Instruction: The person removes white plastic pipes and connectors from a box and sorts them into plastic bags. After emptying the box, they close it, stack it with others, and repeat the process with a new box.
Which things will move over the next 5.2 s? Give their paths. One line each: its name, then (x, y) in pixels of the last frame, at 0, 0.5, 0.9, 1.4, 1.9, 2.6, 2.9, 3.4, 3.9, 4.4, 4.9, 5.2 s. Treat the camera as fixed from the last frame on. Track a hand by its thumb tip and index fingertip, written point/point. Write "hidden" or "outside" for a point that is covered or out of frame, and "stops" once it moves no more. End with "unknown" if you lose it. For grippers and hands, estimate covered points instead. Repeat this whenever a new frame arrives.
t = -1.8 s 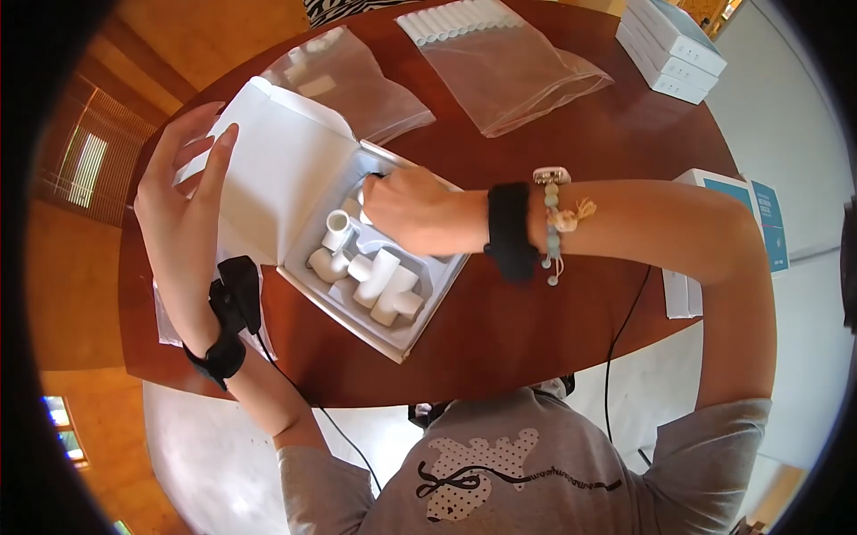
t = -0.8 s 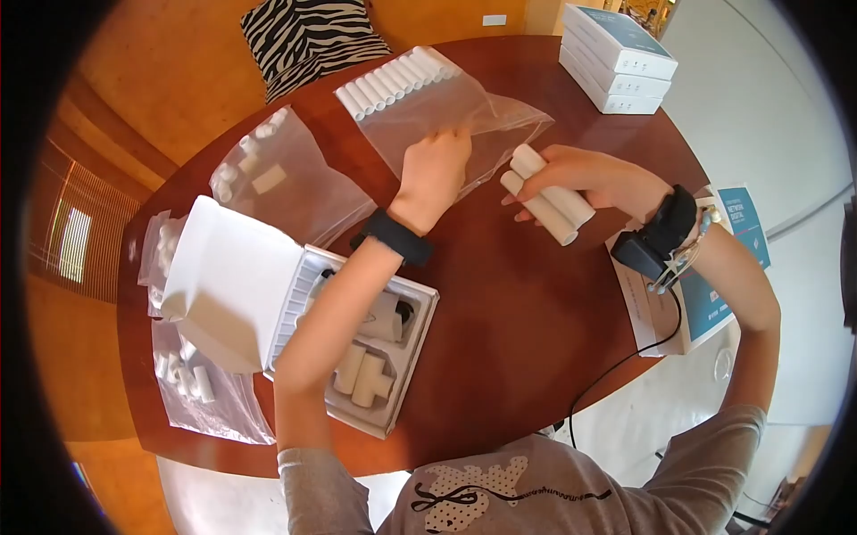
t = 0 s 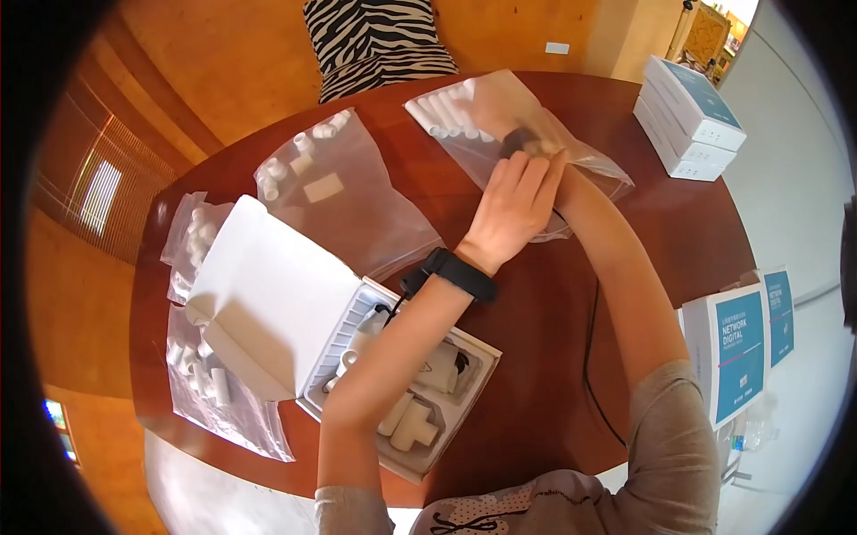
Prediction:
white cardboard box with teal lid: (402, 379) (402, 379) (402, 379) (402, 379) (402, 379) (402, 379) (402, 379) (402, 379) (396, 380) (473, 360) stops
white T-shaped pipe connector: (394, 415) (394, 415) (394, 415) (394, 415) (394, 415) (394, 418) (370, 385) (271, 364) (309, 364) (362, 378) stops
white T-shaped pipe connector: (414, 427) (414, 427) (414, 427) (414, 427) (414, 427) (415, 428) (400, 391) (299, 369) (327, 383) (378, 402) (388, 417) (388, 417)
white T-shaped pipe connector: (351, 358) (351, 358) (351, 358) (351, 358) (351, 358) (351, 358) (351, 358) (351, 358) (401, 347) (453, 333) (448, 311) (448, 334)
clear zip bag of straight pipes: (509, 147) (499, 147) (500, 151) (496, 151) (549, 209) stops
left hand: (537, 189)/(561, 150) (539, 191)/(561, 153) (542, 191)/(567, 152) (538, 190)/(560, 153) (439, 207)/(418, 197) (360, 398)/(373, 375) (307, 372)/(317, 343) (246, 365)/(263, 325) (295, 373)/(316, 351) (378, 424)/(374, 408) (304, 400)/(279, 364) (264, 392)/(239, 371)
right hand: (464, 107)/(473, 95) (467, 117)/(480, 106) (469, 146)/(475, 147) (494, 124)/(497, 120) (520, 294)/(536, 276) (430, 427)/(391, 407) (411, 393)/(358, 385) (369, 361)/(331, 345) (393, 378)/(370, 352) (468, 332)/(467, 315) (443, 285)/(436, 293) (433, 348)/(439, 321)

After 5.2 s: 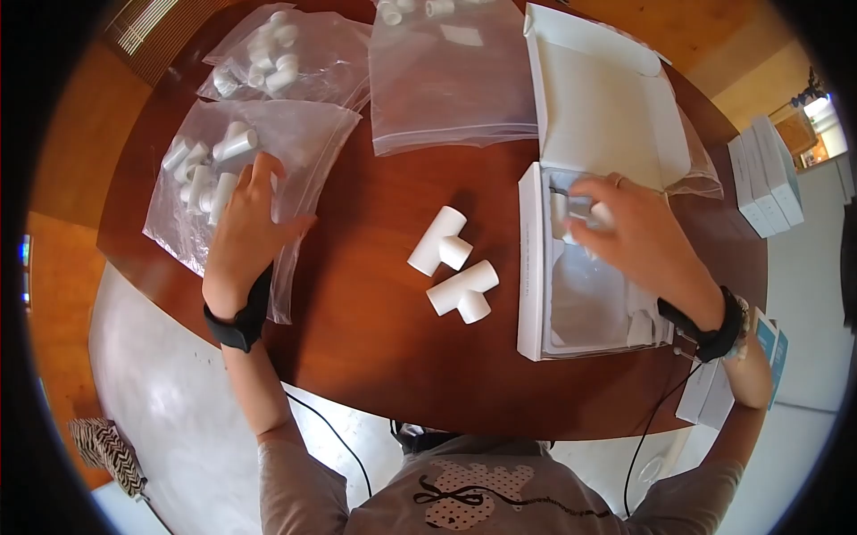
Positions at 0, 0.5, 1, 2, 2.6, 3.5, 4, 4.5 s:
white cardboard box with teal lid: (599, 261) (599, 261) (599, 261) (599, 261) (599, 261) (599, 261) (616, 262) (610, 263)
white T-shaped pipe connector: (441, 242) (441, 242) (426, 243) (214, 144) hidden hidden hidden hidden
white T-shaped pipe connector: (463, 290) (463, 290) (453, 299) (226, 187) hidden hidden hidden hidden
white elbow pipe connector: (561, 218) (561, 218) hidden hidden hidden (556, 218) (563, 221) (693, 228)
clear zip bag of T-connectors: (241, 187) (217, 190) (238, 191) (205, 172) (202, 161) (211, 176) stops
left hand: (294, 214)/(276, 173) (229, 170)/(226, 145) (295, 214)/(282, 191) (142, 172)/(137, 141) (133, 192)/(119, 193) (578, 411)/(603, 375) (635, 344)/(656, 317) (627, 362)/(630, 322)
right hand: (576, 222)/(585, 200) (482, 298)/(401, 264) (484, 296)/(436, 281) (182, 173)/(197, 163) (199, 192)/(204, 197) (574, 238)/(568, 216) (576, 247)/(559, 215) (689, 259)/(683, 208)

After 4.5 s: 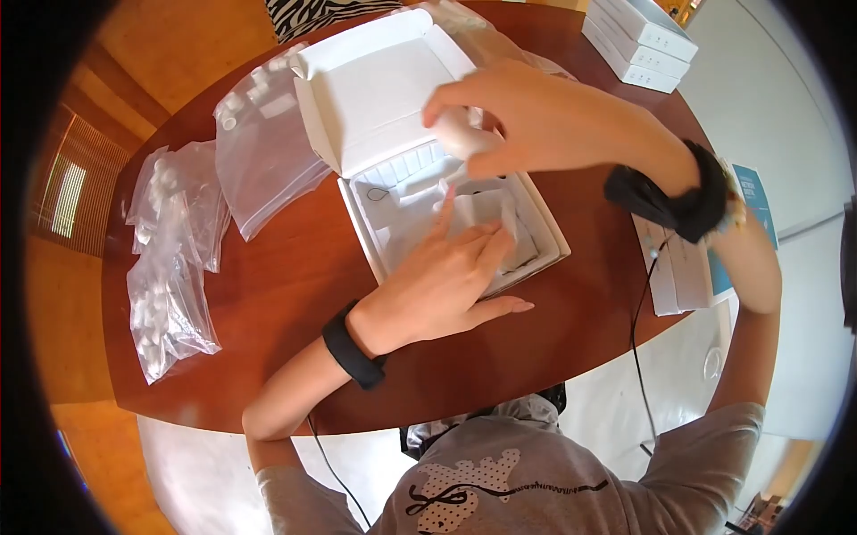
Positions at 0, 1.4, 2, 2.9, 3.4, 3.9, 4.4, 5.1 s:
white cardboard box with teal lid: (449, 214) (347, 249) (347, 249) (464, 226) (471, 242) (482, 255) (492, 283) (507, 299)
white elbow pipe connector: (463, 134) (252, 205) (180, 184) (191, 188) stops
left hand: (516, 295)/(497, 255) (209, 230)/(204, 226) (156, 224)/(149, 226) (264, 100)/(303, 89) (306, 166)/(326, 146) (353, 233)/(340, 179) (368, 262)/(371, 238) (375, 335)/(416, 288)
right hand: (482, 164)/(447, 125) (209, 221)/(215, 225) (173, 213)/(171, 200) (442, 28)/(420, 25) (534, 83)/(501, 69) (550, 173)/(548, 103) (569, 252)/(575, 177) (592, 275)/(570, 228)

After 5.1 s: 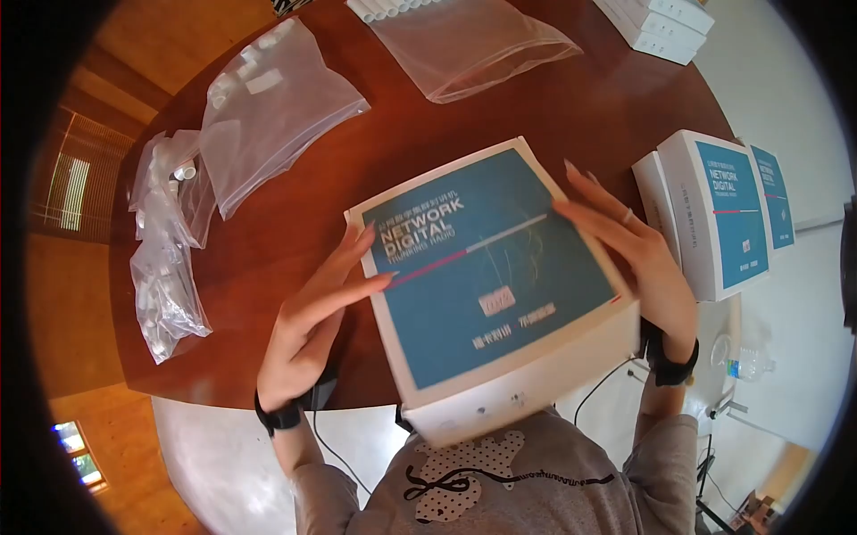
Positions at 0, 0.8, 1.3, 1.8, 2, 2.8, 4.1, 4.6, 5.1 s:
white cardboard box with teal lid: (485, 281) (476, 265) (476, 263) (476, 250) (471, 246) (752, 235) (795, 163) stops
white cardboard box with teal lid: (669, 9) (669, 9) (669, 9) (669, 9) (669, 9) (669, 9) (669, 9) outside outside
left hand: (347, 315)/(383, 269) (422, 381)/(389, 317) (413, 374)/(387, 319) (415, 356)/(386, 324) (407, 351)/(386, 326) (663, 415)/(706, 350) outside/(627, 6) outside outside
right hand: (584, 258)/(559, 204) (576, 353)/(592, 312) (567, 360)/(586, 316) (550, 336)/(561, 296) (549, 338)/(561, 302) (768, 306)/(796, 294) (749, 15)/(749, 15) outside/(683, 13) (712, 78)/(710, 66)

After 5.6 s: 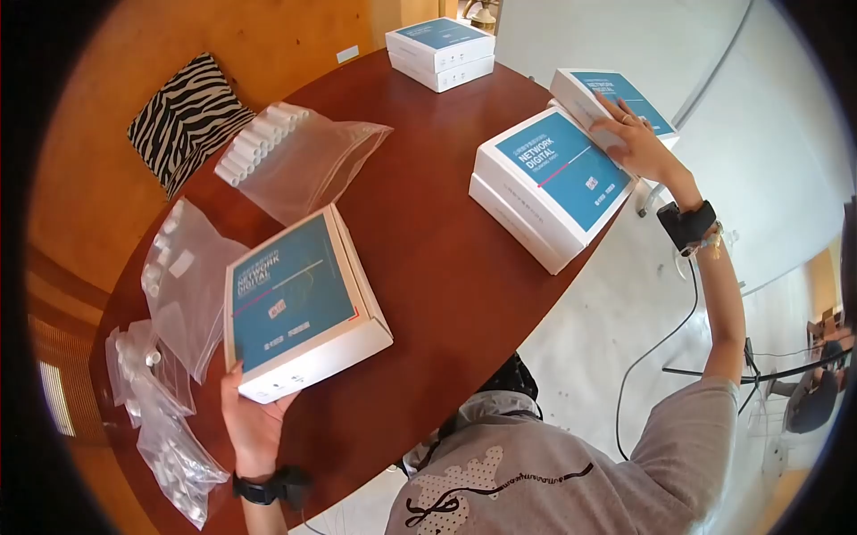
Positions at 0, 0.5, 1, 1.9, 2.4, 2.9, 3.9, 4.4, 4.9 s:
white cardboard box with teal lid: (301, 305) (300, 308) (267, 327) (263, 316) (268, 322) (266, 323) (269, 320) stops
left hand: (231, 364)/(258, 342) (262, 374)/(263, 351) (277, 439)/(205, 397) (399, 321)/(345, 262) (370, 274)/(350, 266) (381, 301)/(361, 272) (380, 305)/(356, 256) (386, 307)/(362, 261) (357, 291)/(348, 262)
right hand: (620, 152)/(595, 135) (465, 304)/(402, 271) (331, 322)/(283, 313) (205, 320)/(161, 311) (211, 325)/(159, 325) stops

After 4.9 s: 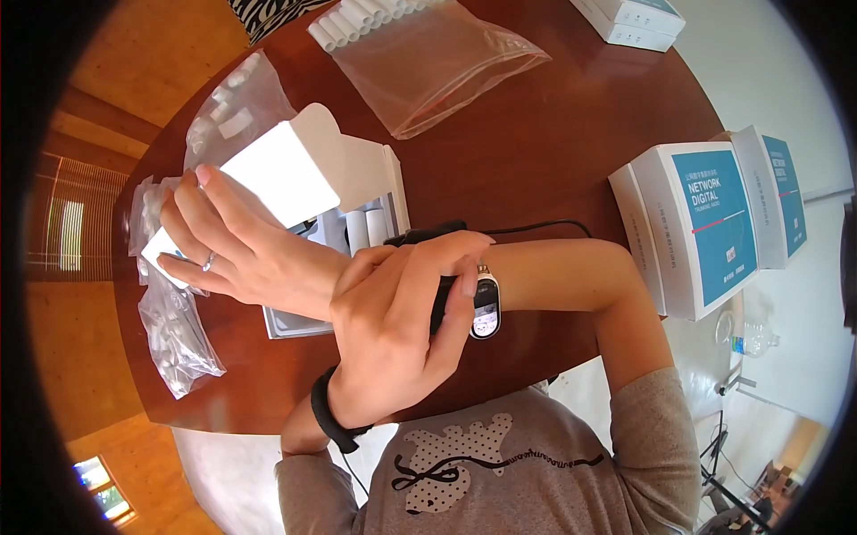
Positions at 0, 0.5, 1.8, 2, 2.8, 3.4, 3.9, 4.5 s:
clear zip bag of straight pipes: (419, 58) (419, 58) (419, 58) (419, 58) (419, 58) (419, 58) (419, 58) (402, 48)
white cardboard box with teal lid: (332, 245) (332, 246) (336, 249) (334, 248) (370, 258) (356, 261) (354, 259) (347, 266)
bunch of short white pipes: (367, 229) (367, 229) (367, 229) (367, 229) (367, 229) (331, 221) (334, 229) (518, 40)
left hand: (464, 279)/(472, 243) (495, 308)/(481, 248) (339, 351)/(302, 285) (138, 316)/(86, 267) (143, 239)/(126, 216) (105, 239)/(106, 246) (109, 236)/(93, 246) (443, 86)/(414, 43)
right hand: (243, 237)/(184, 201) (236, 256)/(171, 235) (236, 241)/(170, 235) (243, 238)/(180, 231) (323, 49)/(313, 19) (375, 225)/(349, 198) (364, 237)/(332, 197) (496, 62)/(491, 23)

